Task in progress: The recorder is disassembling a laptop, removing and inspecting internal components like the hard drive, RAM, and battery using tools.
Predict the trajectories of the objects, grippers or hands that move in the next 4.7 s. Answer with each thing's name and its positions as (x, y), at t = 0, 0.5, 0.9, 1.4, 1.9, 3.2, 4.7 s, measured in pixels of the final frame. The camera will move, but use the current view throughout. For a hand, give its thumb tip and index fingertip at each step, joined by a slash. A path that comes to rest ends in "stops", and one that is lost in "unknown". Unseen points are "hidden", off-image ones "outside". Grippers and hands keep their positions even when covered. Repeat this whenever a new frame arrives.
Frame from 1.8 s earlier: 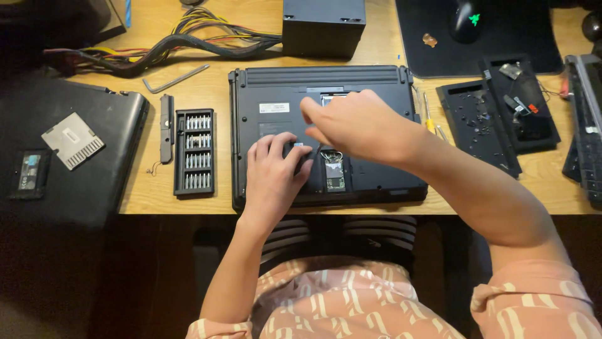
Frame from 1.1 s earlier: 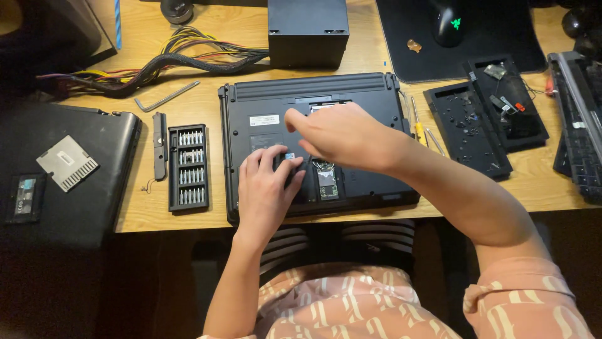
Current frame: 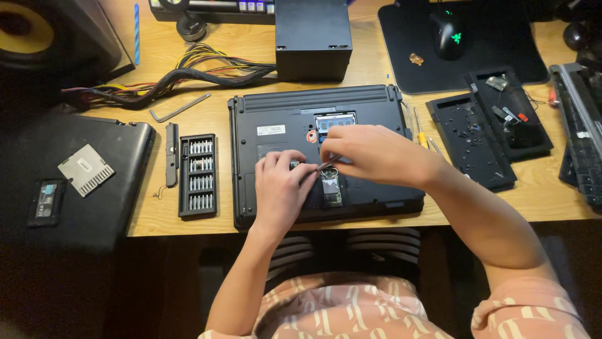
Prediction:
silver precision screwdriver: (331, 161) (379, 160) (404, 144) (400, 152) (393, 152) hidden hidden
left hand: (315, 173)/(312, 167) (316, 173)/(313, 169) (307, 180)/(300, 183) (308, 178)/(302, 181) (300, 186)/(306, 167) (307, 190)/(306, 172) (308, 193)/(303, 180)
right hand: (334, 169)/(330, 159) (384, 167)/(379, 159) (407, 146)/(406, 140) (407, 145)/(403, 142) (396, 151)/(394, 142) (316, 205)/(307, 188) (312, 215)/(305, 177)

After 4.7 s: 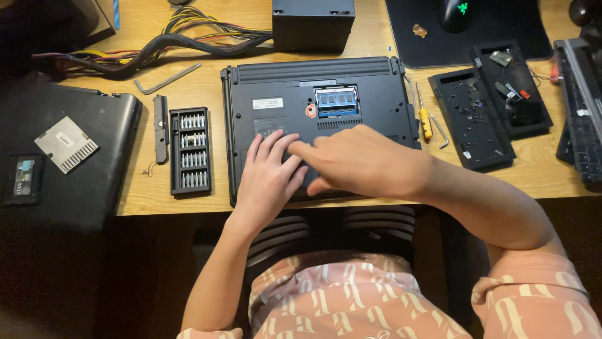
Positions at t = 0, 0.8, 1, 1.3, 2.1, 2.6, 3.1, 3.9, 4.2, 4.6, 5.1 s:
silver precision screwdriver: hidden hidden hidden (351, 171) (384, 133) (349, 172) (356, 177) (402, 165) (444, 183) (418, 208) (411, 205)
black plastic drive bay cover: (282, 175) (282, 175) (282, 175) (282, 175) (282, 175) (282, 175) (278, 179) (331, 175) (369, 191) (362, 234) (361, 231)
left hand: (304, 171)/(299, 157) (304, 171)/(299, 162) (304, 174)/(309, 156) (318, 192)/(322, 161) (317, 194)/(315, 166) (300, 203)/(279, 142) (294, 204)/(257, 147) (317, 220)/(284, 163) (346, 225)/(346, 205) (349, 207)/(358, 201) (345, 207)/(352, 196)
right hand: (309, 192)/(302, 152) (322, 180)/(298, 162) (327, 177)/(323, 160) (360, 174)/(352, 167) (390, 142)/(387, 130) (344, 192)/(325, 163) (343, 200)/(322, 170) (379, 172)/(376, 171) (416, 179)/(416, 187) (392, 209)/(386, 215) (385, 207)/(380, 205)

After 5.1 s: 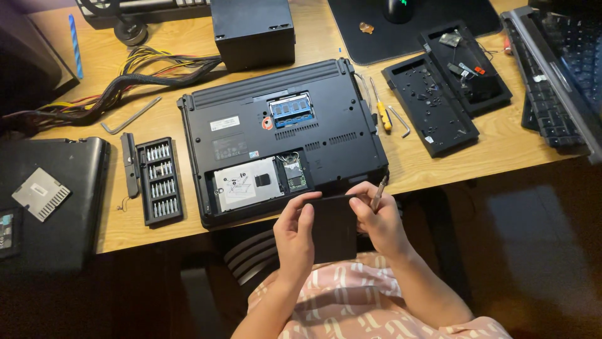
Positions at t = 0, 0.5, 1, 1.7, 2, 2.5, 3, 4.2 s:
silver precision screwdriver: (378, 196) (372, 196) (380, 192) (349, 182) (336, 177) (331, 181) (376, 194) (272, 172)
black plastic drive bay cover: (332, 229) (328, 233) (312, 199) (17, 221) outside outside stops
left hand: (310, 207)/(317, 196) (300, 199)/(311, 189) (272, 213)/(283, 165) (74, 231)/outside (13, 210)/outside (287, 206)/(280, 184) (308, 205)/(307, 185) (238, 223)/(205, 200)
right hand: (353, 201)/(349, 201) (349, 201)/(353, 213) (350, 197)/(342, 198) (333, 186)/(316, 187) (323, 184)/(311, 189) (335, 195)/(324, 162) (368, 197)/(359, 176) (262, 180)/(262, 180)

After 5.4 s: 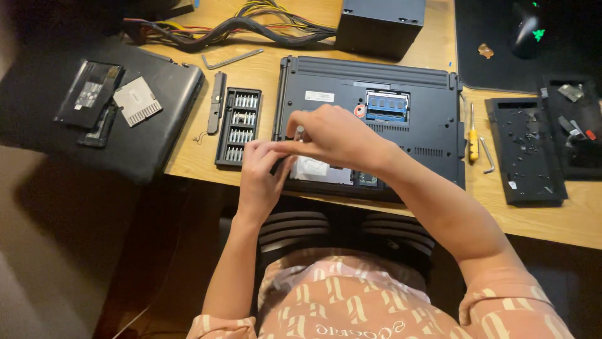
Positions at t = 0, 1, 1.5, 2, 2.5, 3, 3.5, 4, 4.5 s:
silver precision screwdriver: (298, 137) hidden hidden hidden (402, 153) (476, 181) (464, 173) (453, 172) (460, 174)
silver laptop hard drive: (320, 170) (320, 170) (320, 170) (320, 170) (320, 170) (320, 170) (339, 162) (343, 163) (338, 163)
left hand: (293, 158)/(289, 150) (291, 166)/(286, 153) (291, 164)/(288, 152) (293, 163)/(291, 152) (291, 162)/(290, 155) (296, 161)/(293, 152) (353, 168)/(333, 164) (347, 165)/(333, 167) (341, 161)/(330, 164)
right hand: (280, 148)/(298, 138) (279, 150)/(270, 133) (285, 142)/(285, 124) (289, 138)/(292, 123) (409, 149)/(408, 135) (487, 173)/(489, 169) (484, 164)/(478, 162) (466, 165)/(460, 164) (472, 168)/(466, 166)

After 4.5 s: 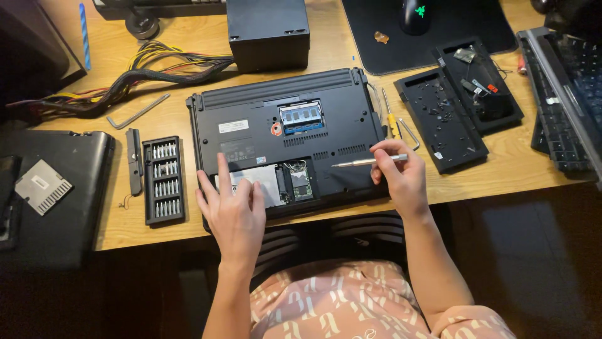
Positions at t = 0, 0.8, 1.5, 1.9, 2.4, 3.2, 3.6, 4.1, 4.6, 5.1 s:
silver precision screwdriver: (371, 161) (344, 205) (386, 206) (388, 204) (390, 214) (391, 241) (401, 209) (402, 221) (417, 218) (564, 141)
silver laptop hard drive: (252, 188) (291, 215) (297, 224) (299, 227) (294, 256) (299, 267) (309, 236) (401, 214) (453, 187) (583, 106)
left hand: (258, 184)/(250, 190) (264, 196)/(281, 169) (295, 222)/(291, 201) (299, 226)/(295, 206) (301, 245)/(299, 230) (305, 288)/(315, 247) (337, 272)/(323, 208) (362, 243)/(350, 202) (381, 208)/(374, 204) (389, 213)/(396, 196)
right hand: (378, 152)/(374, 152) (329, 214)/(321, 206) (358, 206)/(357, 197) (359, 212)/(357, 196) (356, 231)/(360, 218) (365, 218)/(353, 219) (382, 212)/(358, 176) (369, 217)/(363, 211) (379, 232)/(420, 183) (516, 148)/(566, 113)

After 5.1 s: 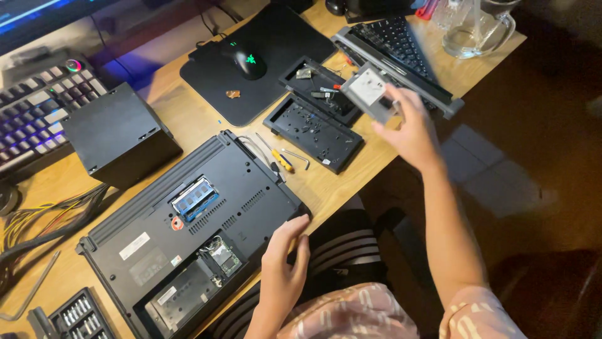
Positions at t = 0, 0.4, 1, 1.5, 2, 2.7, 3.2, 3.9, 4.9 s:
silver precision screwdriver: (398, 107) (419, 66) (413, 58) hidden hidden (231, 159) (217, 159) (214, 164) (214, 166)
silver laptop hard drive: (372, 93) (405, 62) (396, 52) (408, 53) hidden hidden hidden hidden hidden
left hand: (305, 237)/(303, 219) (305, 238)/(307, 226) (290, 232)/(292, 220) (216, 235)/(217, 222) (172, 257)/(150, 235) (114, 265)/(101, 250) (183, 220)/(153, 181) stops
right hand: (373, 127)/(386, 87) (397, 83)/(416, 53) (394, 71)/(402, 56) (396, 64)/(403, 57) unknown

